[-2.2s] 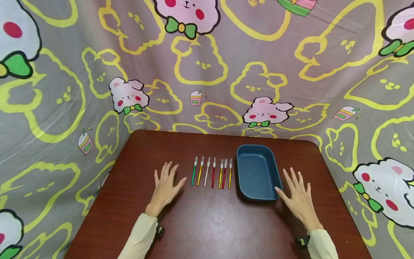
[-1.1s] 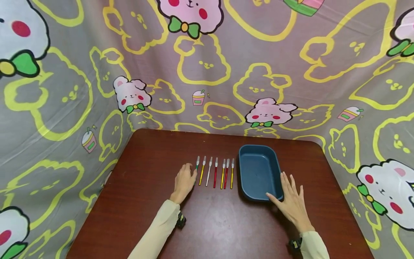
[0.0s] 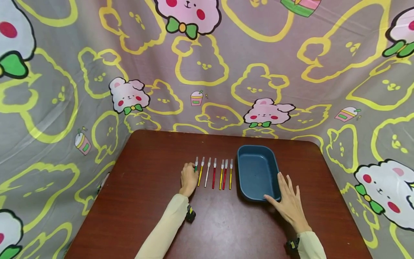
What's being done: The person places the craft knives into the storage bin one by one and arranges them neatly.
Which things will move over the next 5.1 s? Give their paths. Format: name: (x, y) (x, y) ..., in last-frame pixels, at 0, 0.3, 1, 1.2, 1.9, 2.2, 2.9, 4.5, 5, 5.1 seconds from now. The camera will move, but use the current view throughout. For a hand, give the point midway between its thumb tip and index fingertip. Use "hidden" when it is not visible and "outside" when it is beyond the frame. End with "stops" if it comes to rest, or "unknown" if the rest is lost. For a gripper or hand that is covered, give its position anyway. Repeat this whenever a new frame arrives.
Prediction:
green craft knife: (195, 171) (195, 171) (197, 170) (199, 168) (218, 169) (230, 170) (257, 177) hidden hidden hidden
left hand: (196, 169) (195, 169) (197, 167) (199, 166) (218, 167) (229, 169) (257, 175) unknown

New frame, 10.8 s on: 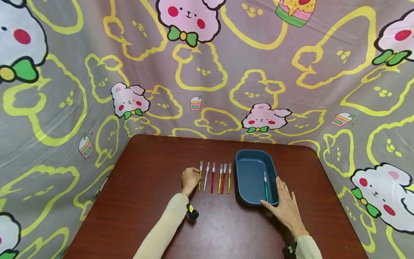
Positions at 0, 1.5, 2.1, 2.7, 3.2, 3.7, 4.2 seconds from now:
gold craft knife: (200, 176) (200, 173) (211, 169) (226, 170) (240, 174) (252, 178) (259, 181)
left hand: (201, 175) (202, 172) (211, 169) (226, 170) (240, 174) (253, 178) (258, 180)

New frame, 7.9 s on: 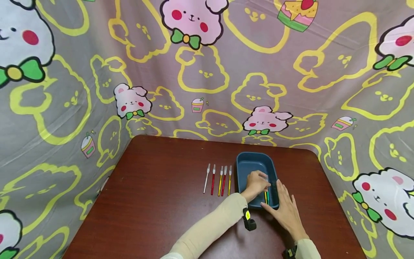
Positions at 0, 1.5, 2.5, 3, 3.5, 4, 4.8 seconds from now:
left hand: (269, 182) (228, 173) (208, 175) (207, 176) stops

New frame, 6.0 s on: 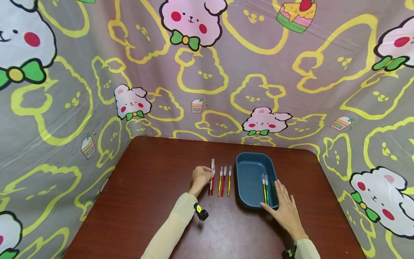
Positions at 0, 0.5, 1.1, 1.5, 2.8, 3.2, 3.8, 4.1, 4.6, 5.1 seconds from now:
silver craft knife: (212, 174) (220, 172) (237, 174) (247, 175) (261, 188) stops
left hand: (212, 174) (219, 172) (236, 175) (247, 176) (261, 188) unknown

